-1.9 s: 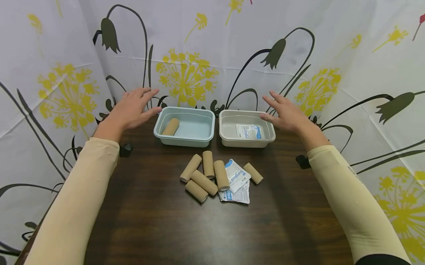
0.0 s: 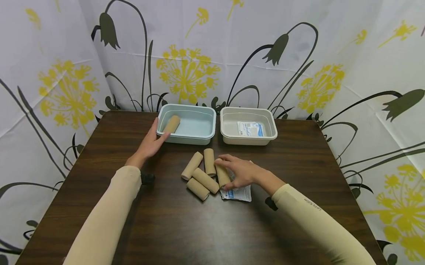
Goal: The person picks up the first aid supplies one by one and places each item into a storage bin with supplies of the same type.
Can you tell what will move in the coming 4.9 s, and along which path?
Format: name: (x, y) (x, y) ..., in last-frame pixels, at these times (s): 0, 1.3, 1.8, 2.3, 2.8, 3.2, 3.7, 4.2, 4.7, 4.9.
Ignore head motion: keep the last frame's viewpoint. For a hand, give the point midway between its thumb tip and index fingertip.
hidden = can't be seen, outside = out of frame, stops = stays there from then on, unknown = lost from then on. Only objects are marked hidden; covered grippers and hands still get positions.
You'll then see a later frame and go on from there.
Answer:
tan bandage roll: (222, 174) (207, 128) (203, 125) (204, 131) (195, 129) (182, 129) stops
right hand: (210, 174) (196, 127) (193, 126) (193, 134) (181, 138) (177, 141) (190, 145) (231, 153) (243, 168) (242, 167)

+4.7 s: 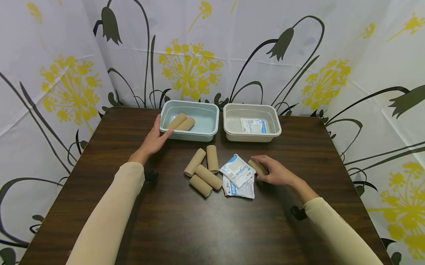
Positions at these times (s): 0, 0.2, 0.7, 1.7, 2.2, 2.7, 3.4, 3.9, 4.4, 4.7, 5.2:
tan bandage roll: (258, 169) (257, 168) (260, 166) (244, 152) (223, 135) (216, 122) (199, 128) stops
right hand: (246, 166) (245, 165) (250, 162) (234, 148) (214, 130) (207, 119) (206, 122) (211, 142) (205, 154) stops

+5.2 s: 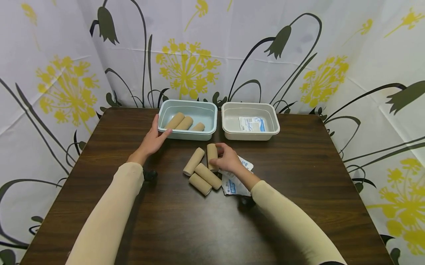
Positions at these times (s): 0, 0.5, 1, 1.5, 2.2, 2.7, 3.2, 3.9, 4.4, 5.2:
tan bandage roll: (212, 157) (223, 154) (229, 149) (221, 135) (212, 120) (200, 119) (205, 120) stops
right hand: (205, 151) (216, 149) (222, 144) (214, 130) (206, 115) (200, 115) (201, 126) (208, 140) (205, 166) (201, 174)

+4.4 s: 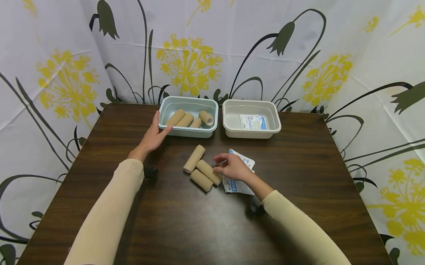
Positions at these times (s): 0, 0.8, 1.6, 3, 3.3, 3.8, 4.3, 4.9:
tan bandage roll: (209, 172) (207, 172) (210, 172) (215, 127) (216, 119) (213, 117) (206, 119) (201, 120)
right hand: (206, 164) (202, 172) (204, 172) (209, 128) (209, 120) (206, 118) (201, 118) (198, 118)

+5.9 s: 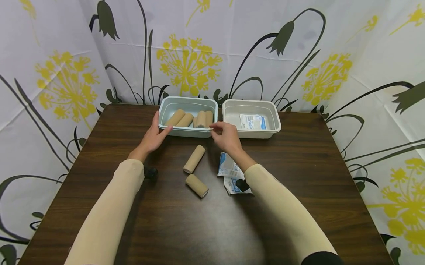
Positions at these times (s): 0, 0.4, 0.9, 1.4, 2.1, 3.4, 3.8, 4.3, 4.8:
tan bandage roll: (195, 159) (195, 159) (195, 159) (194, 159) (190, 156) (206, 115) (208, 113) (202, 119) (202, 119)
right hand: (203, 129) (205, 157) (192, 163) (181, 156) (181, 154) (200, 115) (202, 113) (202, 116) (197, 135)

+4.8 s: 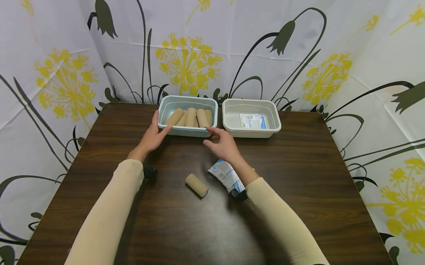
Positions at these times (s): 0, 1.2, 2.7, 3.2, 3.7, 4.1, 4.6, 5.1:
tan bandage roll: (197, 185) (195, 186) (197, 144) (196, 117) (183, 117) (172, 118) stops
right hand: (197, 135) (186, 184) (188, 142) (189, 116) (183, 114) (190, 117) (221, 140) (215, 170)

